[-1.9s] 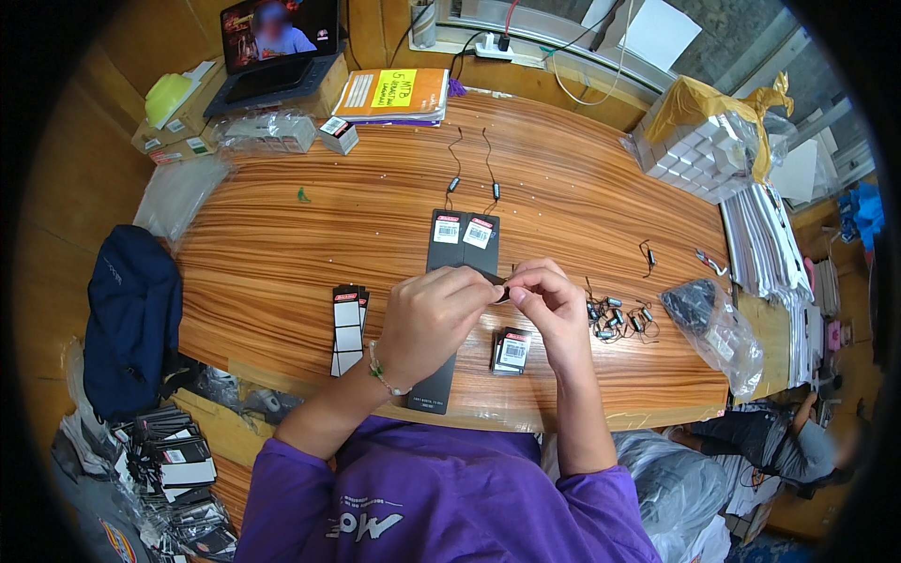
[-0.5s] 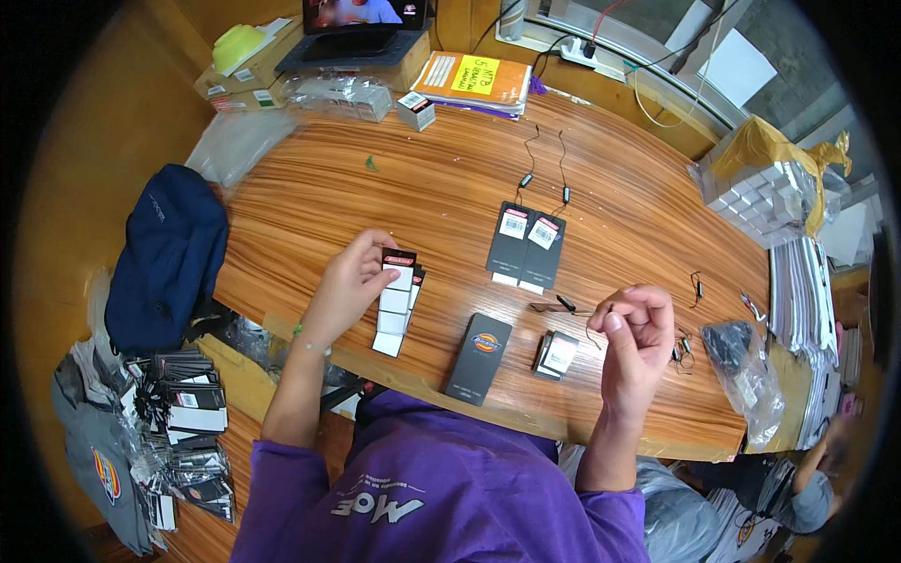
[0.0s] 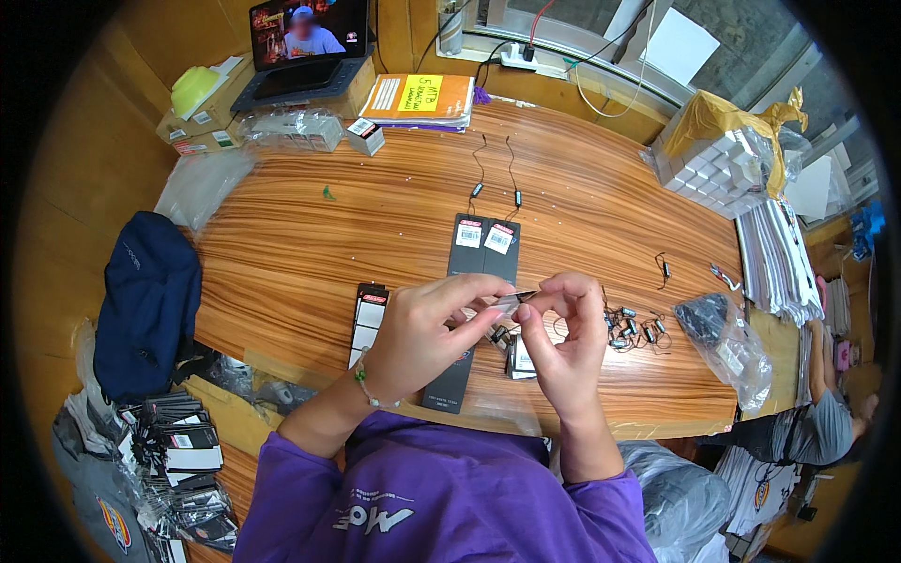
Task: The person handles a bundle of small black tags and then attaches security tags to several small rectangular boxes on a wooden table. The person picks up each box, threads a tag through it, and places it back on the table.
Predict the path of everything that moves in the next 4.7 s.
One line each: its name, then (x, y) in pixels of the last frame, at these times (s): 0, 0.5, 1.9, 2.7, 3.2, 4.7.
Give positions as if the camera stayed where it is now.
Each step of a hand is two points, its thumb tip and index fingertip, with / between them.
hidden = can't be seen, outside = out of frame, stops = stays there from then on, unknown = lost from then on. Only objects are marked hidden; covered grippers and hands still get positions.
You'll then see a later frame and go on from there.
black hang tag with barcode label: (500, 336) (491, 342) (529, 315) (500, 322) (521, 332) (494, 307)
black cord with plastic seal: hidden hidden (548, 296) (538, 305) (525, 312) (553, 266)
long white and black tag: (493, 305) (485, 315) (486, 292) (489, 299) (502, 309) (476, 294)
left hand: (499, 313)/(504, 287) (497, 321)/(509, 297) (483, 318)/(490, 307) (503, 309)/(496, 287) (506, 322)/(507, 295) (503, 318)/(487, 272)
right hand: (524, 309)/(543, 287) (524, 309)/(546, 291) (626, 280)/(619, 273) (588, 293)/(585, 283) (531, 315)/(544, 294) (533, 279)/(530, 274)

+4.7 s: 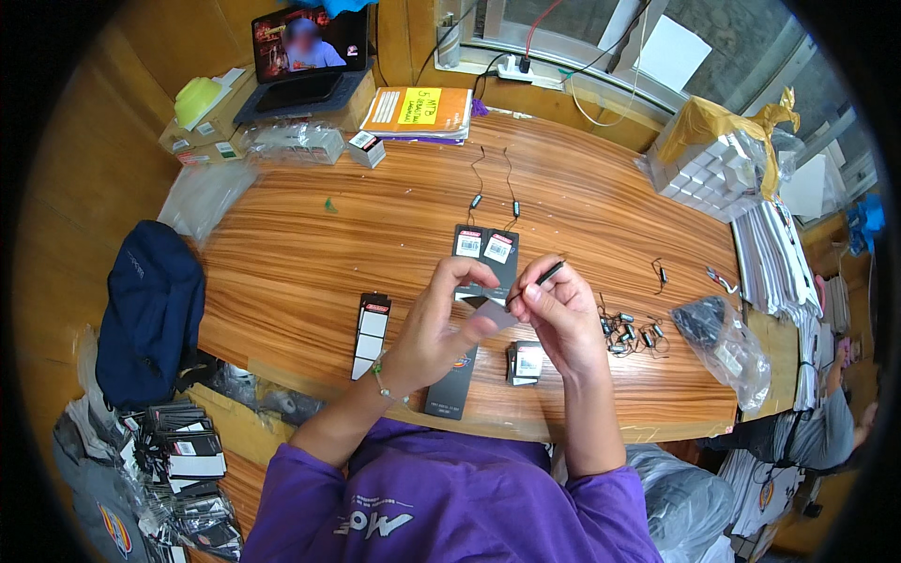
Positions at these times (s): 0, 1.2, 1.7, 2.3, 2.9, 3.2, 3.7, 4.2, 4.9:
black hang tag with barcode label: (493, 314) (468, 257) stops
black cord with plastic seal: (549, 273) (480, 200) stops
long white and black tag: (476, 301) (446, 280) stops
black logo hang tag: (450, 384) (450, 384) (450, 384) (450, 384) (450, 384) (450, 384) (442, 365) (470, 371) (508, 377)
small barcode tag: (528, 362) (528, 362) (528, 362) (528, 362) (528, 362) (528, 362) (534, 360) (468, 357) (513, 366)
left hand: (502, 324)/(486, 281) (461, 231)/(463, 213) (464, 234)/(462, 220) (425, 293)/(411, 251) (448, 359)/(445, 313) (455, 378)/(457, 328) (445, 366)/(447, 330) (467, 363)/(465, 337) (509, 368)/(511, 349)
right hand: (530, 286)/(527, 282) (546, 120)/(534, 127) (517, 113)/(505, 121) (484, 145)/(479, 142) (532, 220)/(525, 208) (534, 362)/(541, 336) (531, 366)/(537, 346) (574, 333)/(578, 323) (600, 314)/(598, 303)

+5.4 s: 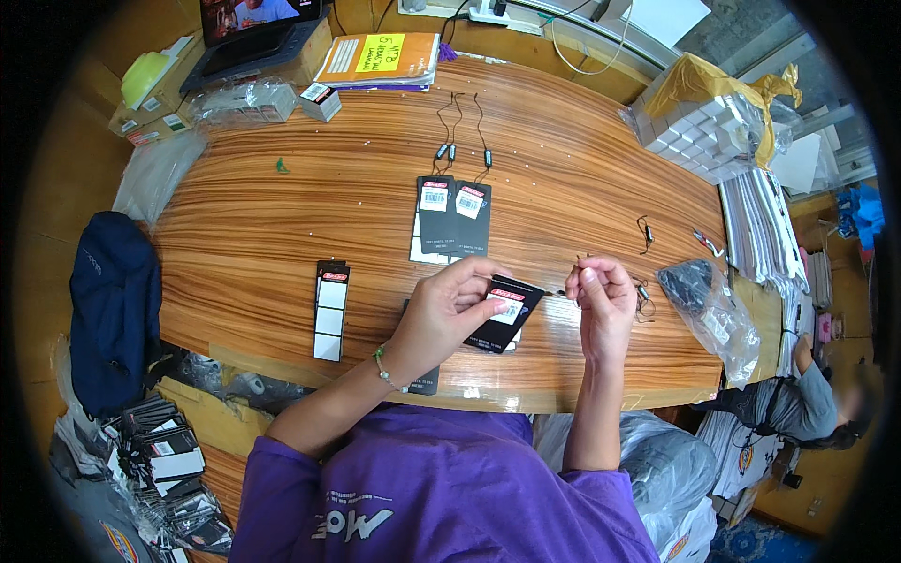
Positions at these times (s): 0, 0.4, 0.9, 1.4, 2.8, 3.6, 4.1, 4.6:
black logo hang tag: (501, 315) (492, 297) (494, 304) (508, 285) (534, 320) (557, 278) (556, 287) (537, 302)
small barcode tag: (505, 304) (496, 288) (499, 291) (508, 287) (544, 316) hidden hidden hidden
black cord with plastic seal: (562, 293) (533, 298) (519, 289) (518, 286) (584, 296) (587, 273) (595, 282) (555, 280)
long white and black tag: (329, 311) (329, 311) (329, 311) (329, 311) (329, 311) (328, 311) (328, 291) (543, 294)
left hand: (504, 307)/(505, 280) (495, 294)/(491, 261) (502, 294)/(495, 276) (504, 303)/(503, 284) (478, 327)/(480, 291) (325, 293)/(319, 272) (318, 270)/(314, 249) (533, 274)/(530, 260)
right hand: (582, 273)/(584, 255) (539, 288)/(541, 284) (519, 284)/(528, 288) (517, 284)/(523, 288) (654, 266)/(641, 261) (625, 273)/(631, 259) (626, 275)/(635, 260) (561, 280)/(573, 276)

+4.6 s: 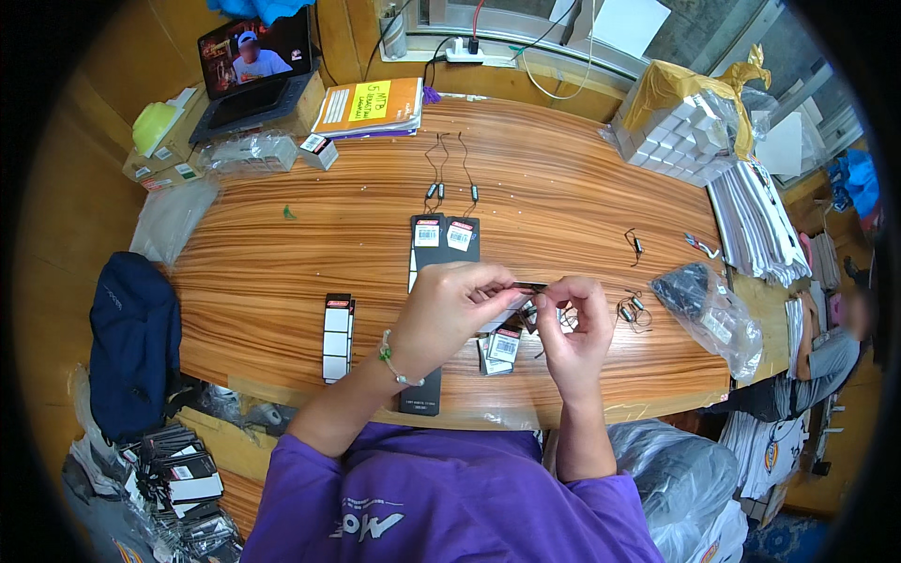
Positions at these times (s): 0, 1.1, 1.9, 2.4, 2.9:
black logo hang tag: (524, 321) (524, 322) (522, 298) (536, 313) (510, 325)
small barcode tag: hidden hidden hidden (538, 308) (513, 320)
black cord with plastic seal: (536, 298) (539, 290) (557, 275) (568, 291) (542, 300)
long white and black tag: (507, 307) (521, 311) (518, 276) (495, 309) (504, 293)
left hand: (516, 295)/(513, 282) (523, 309)/(524, 294) (502, 291)/(505, 281) (522, 318)/(519, 295) (509, 301)/(510, 281)
right hand: (544, 299)/(554, 294) (541, 295)/(550, 290) (633, 272)/(633, 266) (642, 291)/(637, 282) (550, 302)/(558, 286)

